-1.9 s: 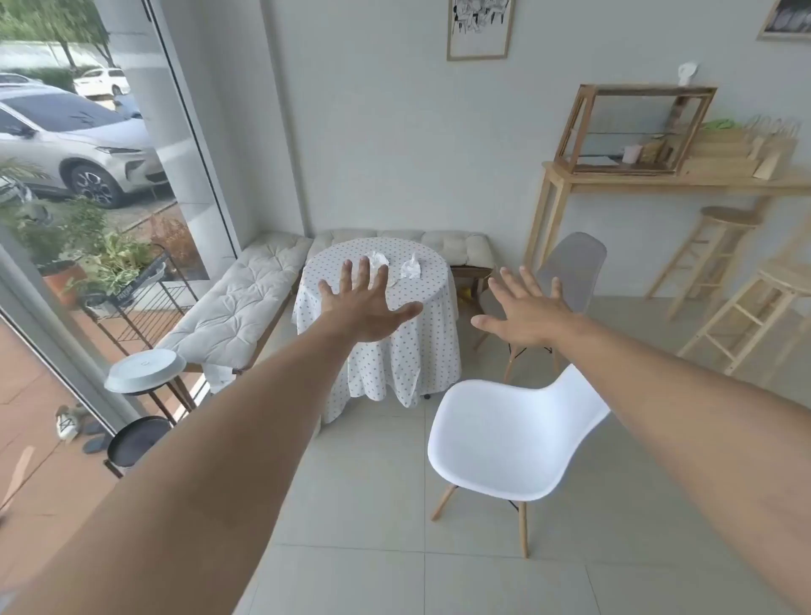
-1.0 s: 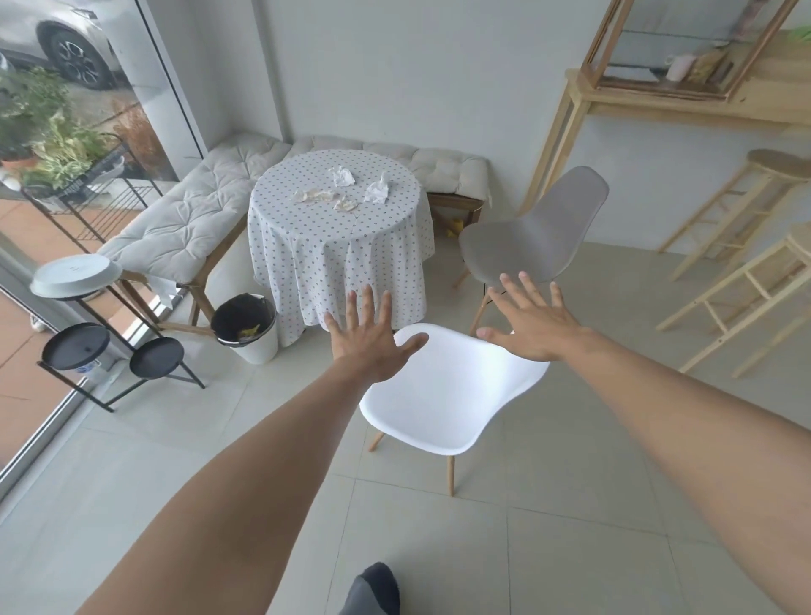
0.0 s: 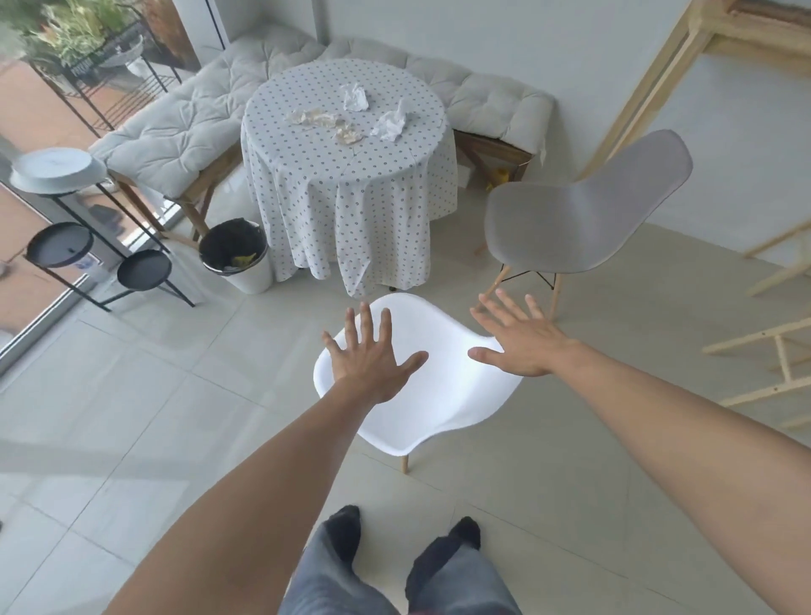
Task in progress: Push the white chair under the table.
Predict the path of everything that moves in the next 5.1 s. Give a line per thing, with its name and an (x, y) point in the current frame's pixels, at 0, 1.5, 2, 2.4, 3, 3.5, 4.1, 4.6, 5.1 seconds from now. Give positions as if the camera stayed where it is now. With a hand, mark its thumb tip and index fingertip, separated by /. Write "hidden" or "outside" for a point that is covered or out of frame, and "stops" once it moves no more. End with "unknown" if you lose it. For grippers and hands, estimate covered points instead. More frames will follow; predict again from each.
white plastic chair: (424, 378) (416, 373) (388, 360) (355, 329) (333, 278) (321, 251) (307, 239) (309, 230) (306, 237)
left hand: (423, 349)/(381, 310) (505, 397)/(482, 403) (444, 393)/(421, 400) (351, 356)/(336, 357) (294, 279)/(282, 282) (249, 237)/(244, 240) (225, 212)/(221, 215) (234, 200)/(239, 199) (227, 176)/(229, 161)
right hand: (473, 349)/(477, 307) (514, 380)/(504, 364) (457, 380)/(460, 369) (376, 349)/(389, 345) (323, 281)/(341, 284) (279, 242)/(302, 253) (254, 223)/(274, 232) (264, 208)/(283, 217) (262, 190)/(290, 189)

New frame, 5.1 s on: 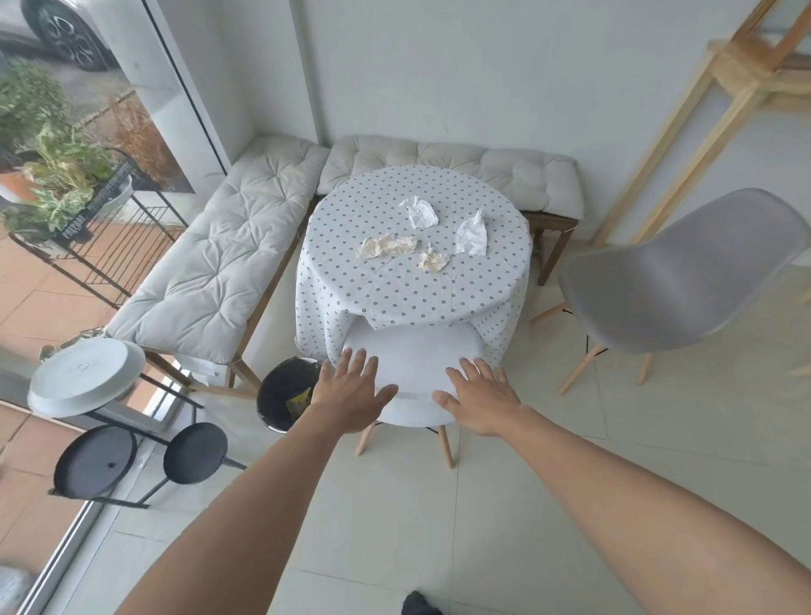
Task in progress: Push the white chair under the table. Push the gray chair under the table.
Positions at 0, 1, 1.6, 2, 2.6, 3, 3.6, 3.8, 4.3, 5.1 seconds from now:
gray plastic chair: (661, 289) (661, 289) (661, 289) (661, 289) (661, 289) (661, 289) (661, 289) (661, 289) (662, 277) (627, 260)
left hand: (392, 384)/(372, 354) (661, 311)/(620, 273) (738, 248)/(694, 222) (717, 197)/(678, 181) (736, 187)/(690, 182) (795, 205)/(748, 205) outside/(780, 228) outside/(783, 228) (794, 214)/(777, 231) (736, 216)/(726, 234)
right hand: (439, 389)/(452, 369) (712, 318)/(715, 290) (782, 249)/(776, 228) (756, 196)/(747, 182) (756, 177)/(728, 165) (801, 192)/(763, 181) (802, 205)/(763, 203) (799, 205)/(760, 206) (784, 205)/(752, 211) (727, 211)/(701, 213)

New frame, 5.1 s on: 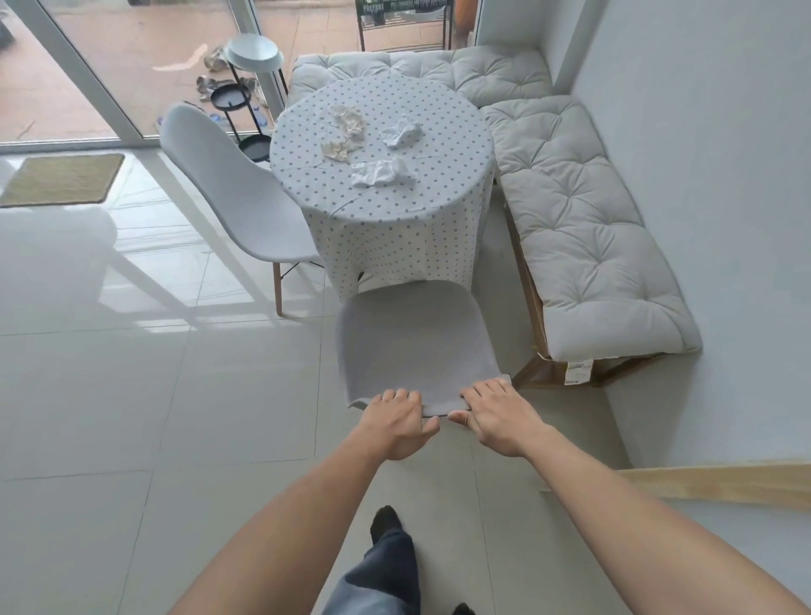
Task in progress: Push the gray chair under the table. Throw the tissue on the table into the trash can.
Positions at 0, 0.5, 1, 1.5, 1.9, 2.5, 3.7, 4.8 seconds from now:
gray plastic chair: (418, 353) (411, 293) (412, 267) (404, 256) stops
large crumpled white tissue: (380, 172) (380, 172) (380, 172) (380, 172) (380, 172) (380, 172) (371, 158) hidden
left hand: (434, 416)/(410, 412) (419, 328)/(399, 331) (422, 290)/(401, 297) (407, 270)/(395, 266) (365, 226)/(353, 209) (296, 144)/(294, 129) (329, 143)/(337, 149) (349, 122)/(351, 125)
right hand: (452, 412)/(468, 399) (438, 325)/(453, 321) (438, 289)/(449, 286) (433, 267)/(442, 259) (399, 229)/(415, 221) (340, 156)/(361, 151) (372, 157)/(371, 152) (391, 136)/(389, 130)

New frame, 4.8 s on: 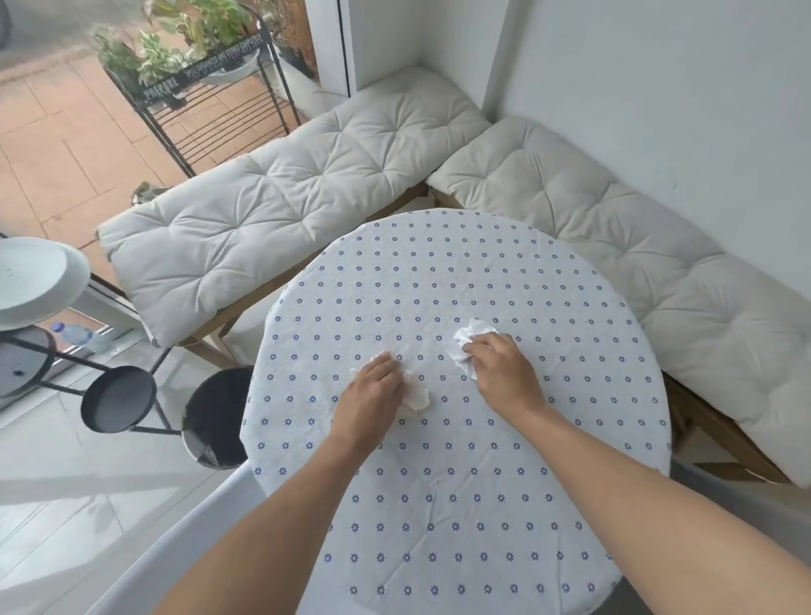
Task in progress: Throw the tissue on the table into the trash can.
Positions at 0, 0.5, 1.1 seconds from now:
long stained beige tissue: (405, 391) (238, 398) (113, 409)
small crumpled white tissue: (470, 342) (332, 366) (160, 401)
left hand: (401, 387)/(400, 383) (225, 376)/(227, 386) (94, 395)/(98, 404)
right hand: (484, 365)/(469, 354) (346, 366)/(337, 352) (170, 403)/(166, 394)

